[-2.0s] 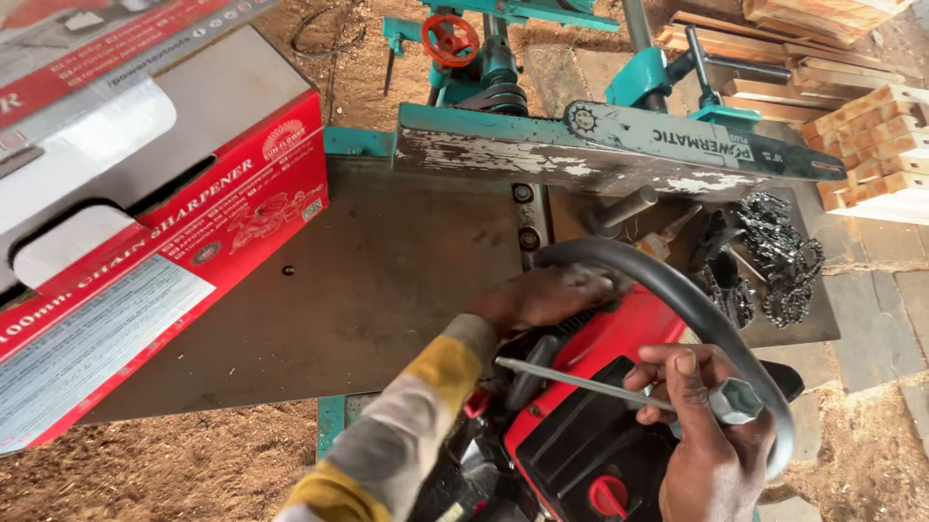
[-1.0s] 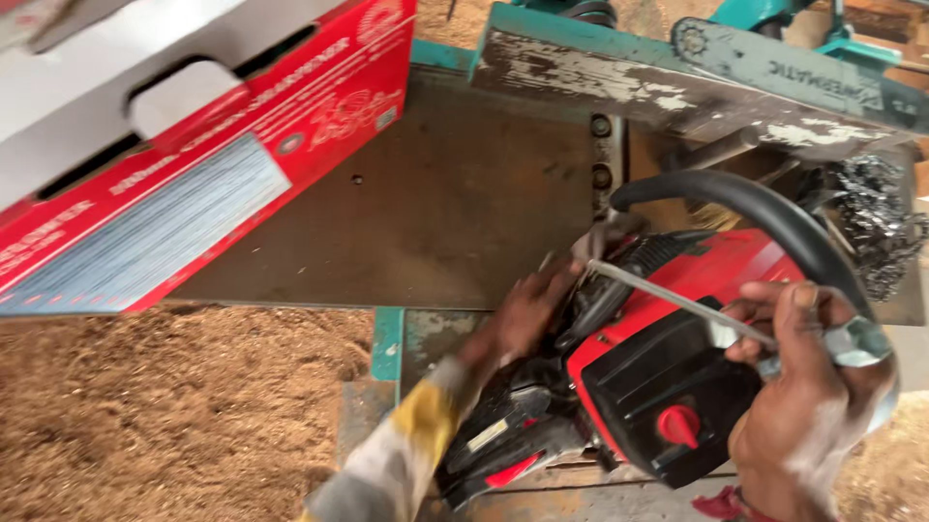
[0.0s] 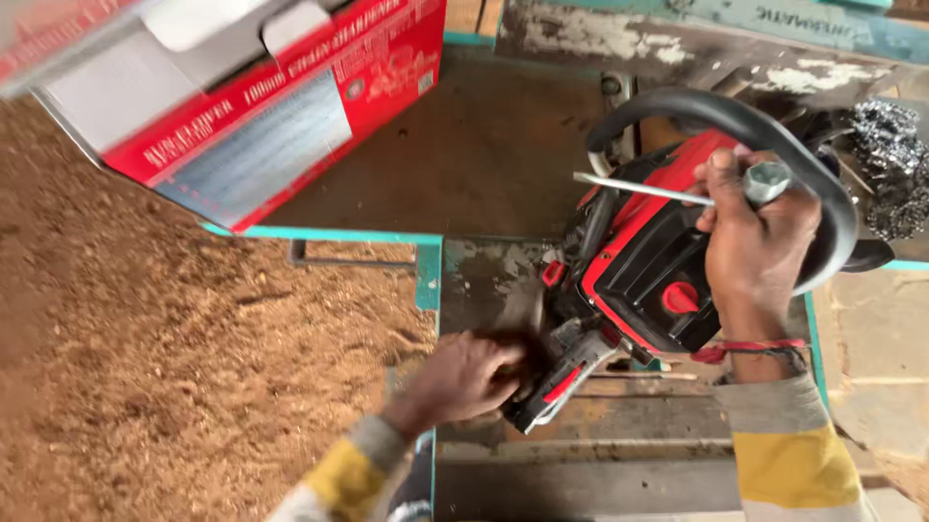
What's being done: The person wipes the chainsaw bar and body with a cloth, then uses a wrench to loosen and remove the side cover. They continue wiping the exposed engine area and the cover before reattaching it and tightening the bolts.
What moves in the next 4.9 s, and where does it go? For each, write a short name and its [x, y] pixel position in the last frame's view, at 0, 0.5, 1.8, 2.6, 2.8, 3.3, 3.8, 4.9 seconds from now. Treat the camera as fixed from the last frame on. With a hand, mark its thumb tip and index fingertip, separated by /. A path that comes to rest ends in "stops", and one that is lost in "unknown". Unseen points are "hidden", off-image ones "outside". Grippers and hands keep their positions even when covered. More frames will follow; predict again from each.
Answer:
red and black chainsaw: [660, 254] [667, 252] [644, 262] [639, 250] [643, 267] [616, 251] [549, 216] [670, 281]
dirty brown cloth: [520, 322] [545, 345] [437, 368] [524, 298] [535, 304] [495, 288] [404, 257] [607, 444]
steel socket wrench with screwdriver blade: [690, 196] [693, 198] [600, 414] [684, 429] [651, 443] [652, 414] [617, 428] outside
left hand: [516, 385]/[528, 360] [544, 356]/[555, 331] [440, 350]/[432, 342] [566, 363]/[529, 351] [575, 369]/[539, 344] [513, 329]/[487, 313] [408, 275]/[423, 235] [578, 384]/[573, 376]
right hand: [718, 157]/[721, 165] [718, 158]/[712, 182] [597, 436]/[598, 398] [682, 440]/[682, 415] [657, 451]/[657, 426] [650, 423]/[650, 401] [619, 444]/[620, 420] [594, 519]/[613, 482]

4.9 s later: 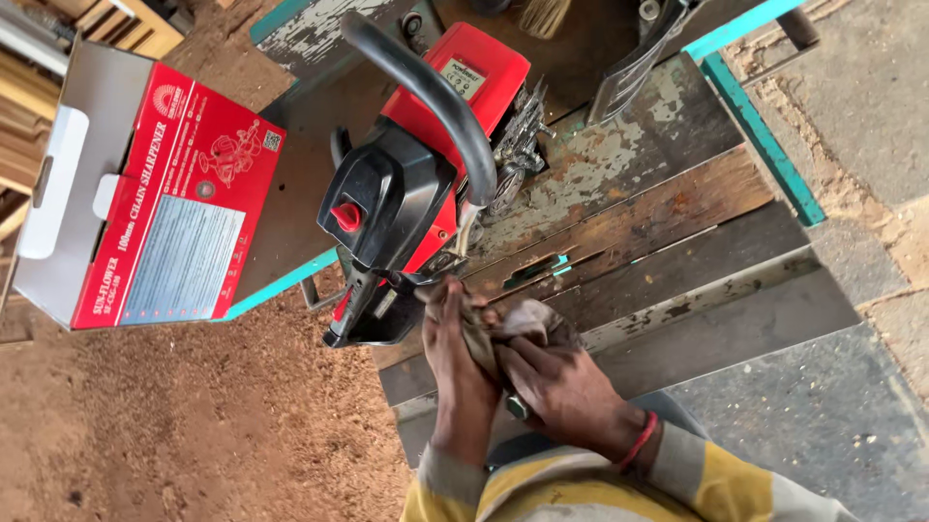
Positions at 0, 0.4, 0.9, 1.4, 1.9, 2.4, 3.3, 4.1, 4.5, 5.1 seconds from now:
red and black chainsaw: [414, 174] [414, 174] [405, 182] [402, 182] [406, 189] [405, 189] [410, 187] [412, 185] [412, 185] [446, 165]
dirty brown cloth: [501, 326] [420, 348] [335, 311] [337, 315] [334, 318] [332, 317] [330, 332] [528, 298] [529, 277] [526, 231]
steel socket wrench with screwdriver blade: [511, 394] [569, 292] [510, 301] [485, 314] [490, 310] [494, 307] [481, 327] [591, 340] [616, 231] [616, 187]
black plastic hand guard: [627, 80] [627, 80] [627, 80] [627, 80] [627, 80] [627, 80] [627, 80] [627, 80] [627, 80] [619, 59]
left hand: [442, 291]/[454, 286] [381, 305]/[393, 314] [372, 311]/[340, 311] [369, 316]/[335, 316] [372, 317]/[335, 322] [370, 318]/[332, 326] [360, 325]/[325, 315] [443, 266]/[454, 264] [508, 264]/[464, 243] [494, 128]/[439, 124]
right hand: [515, 394]/[498, 356] [573, 302]/[555, 286] [522, 295]/[510, 293] [503, 318]/[493, 308] [503, 318]/[497, 300] [508, 317]/[502, 298] [502, 323]/[491, 314] [594, 348]/[566, 317] [641, 272]/[604, 223] [568, 83]/outside

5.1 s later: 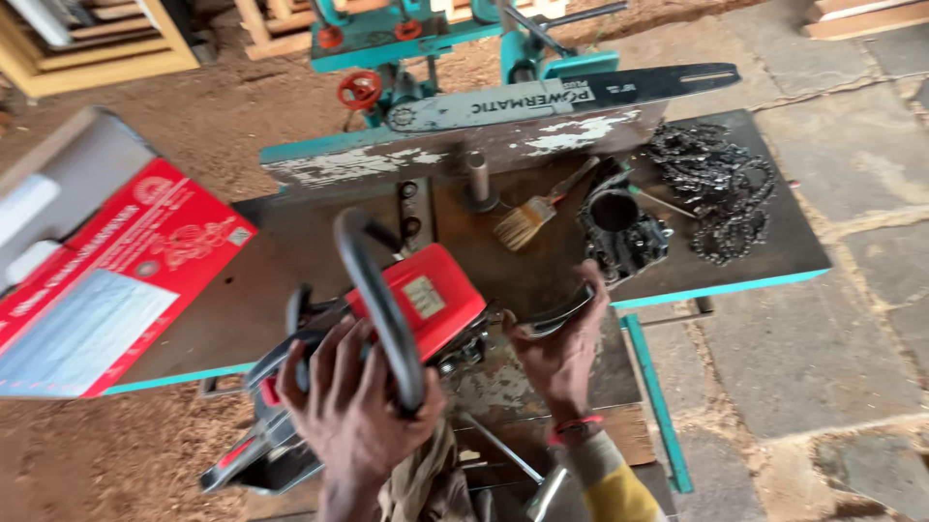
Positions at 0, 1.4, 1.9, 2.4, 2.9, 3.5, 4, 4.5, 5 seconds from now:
red and black chainsaw: [380, 348] [351, 272] [372, 268] [372, 273] [377, 280] [369, 299] [359, 302] stops
dirty brown cloth: [424, 479] [405, 516] [538, 449] [569, 432] [598, 416] [491, 364] [439, 248] stops
steel socket wrench with screwdriver blade: [515, 464] [431, 435] [493, 431] [562, 427] [641, 422] [497, 302] [437, 426] [449, 375] [462, 317]
black plastic hand guard: [555, 316] [482, 351] stops
left hand: [428, 362]/[382, 337] [274, 214]/[279, 194] [276, 207]/[291, 192] [275, 210]/[283, 194] [297, 221]/[292, 206] [294, 233]/[293, 225] [283, 238]/[289, 238] stops
right hand: [509, 320]/[588, 267] [443, 500]/[481, 447] [577, 410]/[609, 384] [282, 516]/[282, 490] [638, 420]/[646, 398] [535, 337]/[547, 313] [502, 387]/[501, 386] [494, 409]/[496, 387] [524, 317]/[523, 293]

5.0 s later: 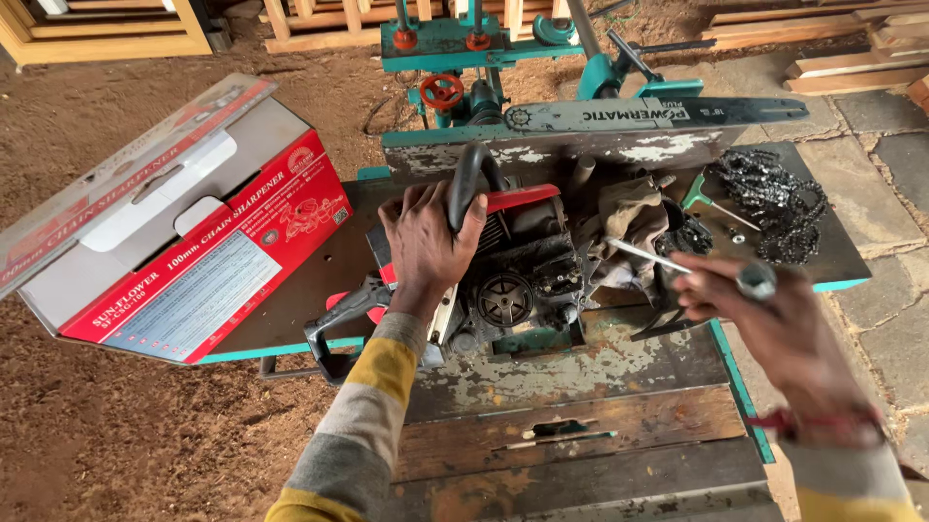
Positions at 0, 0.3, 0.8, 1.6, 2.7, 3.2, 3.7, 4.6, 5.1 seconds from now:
steel socket wrench with screwdriver blade: [690, 271] [656, 231] [663, 221] [627, 244] [643, 256] [651, 254] [633, 256] [596, 242] [568, 265]
right hand: [697, 285]/[684, 267] [665, 228]/[662, 229] [675, 211]/[671, 215] [632, 236]/[632, 244] [646, 259]/[642, 258] [653, 252]/[650, 249] [641, 253]/[639, 250] [607, 234]/[609, 236] [579, 264]/[579, 258]

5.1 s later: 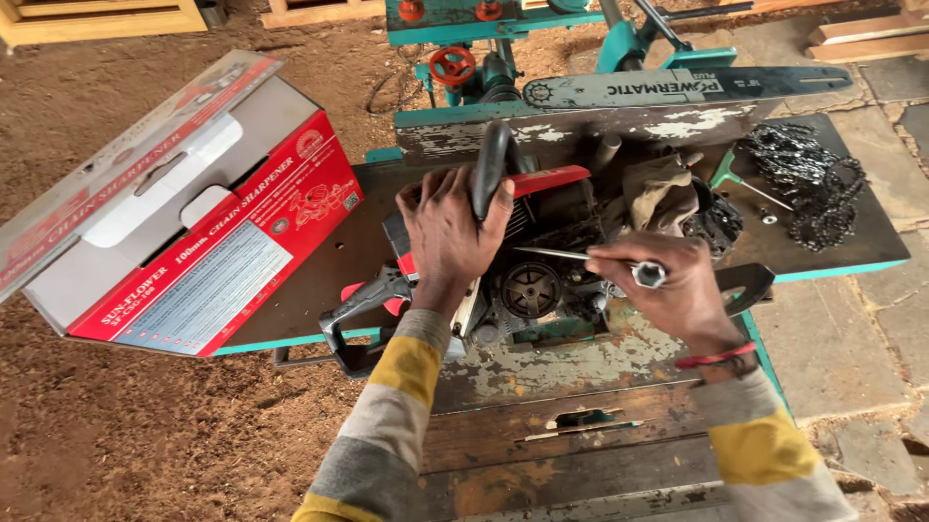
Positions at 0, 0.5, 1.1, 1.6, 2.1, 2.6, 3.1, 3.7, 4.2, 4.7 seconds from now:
steel socket wrench with screwdriver blade: [595, 258] [577, 246] [553, 218] [543, 218] [533, 228] [539, 225] [538, 341] [509, 356] [510, 371] [517, 399]
right hand: [607, 256]/[606, 251] [586, 243]/[585, 236] [557, 226]/[551, 216] [553, 224]/[547, 217] [542, 237]/[534, 229] [546, 226]/[544, 218] [543, 347]/[534, 325] [500, 372]/[504, 337] [509, 395]/[516, 354] [518, 416]/[524, 382]

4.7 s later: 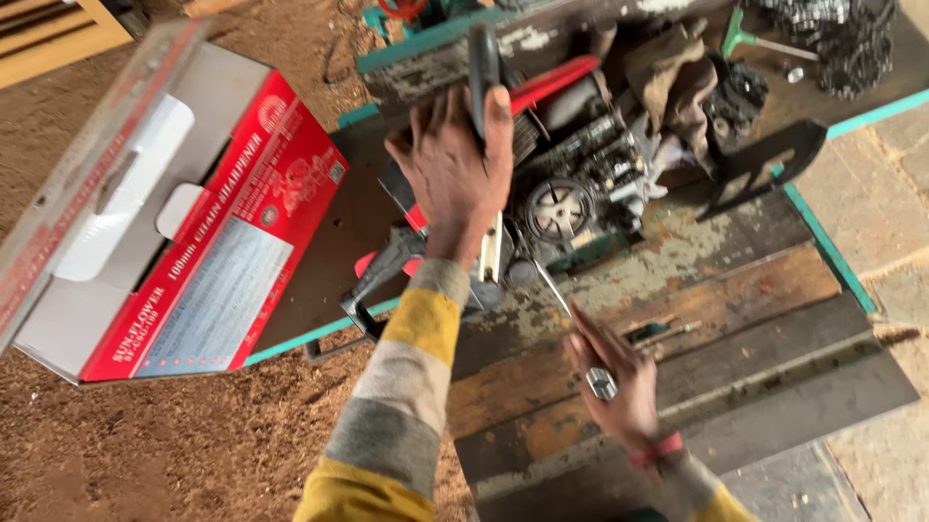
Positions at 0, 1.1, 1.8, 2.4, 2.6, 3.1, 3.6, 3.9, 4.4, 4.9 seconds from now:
steel socket wrench with screwdriver blade: [573, 322] [627, 298] [628, 303] [608, 301] [606, 299] [609, 302] [612, 294] [607, 291] [611, 298] [595, 285]
right hand: [578, 338]/[576, 302] [639, 298]/[632, 280] [628, 311]/[626, 286] [620, 322]/[609, 289] [624, 327]/[609, 291] [631, 326]/[612, 289] [630, 315]/[611, 283] [633, 321]/[609, 282] [627, 318]/[611, 293] [614, 305]/[599, 280]

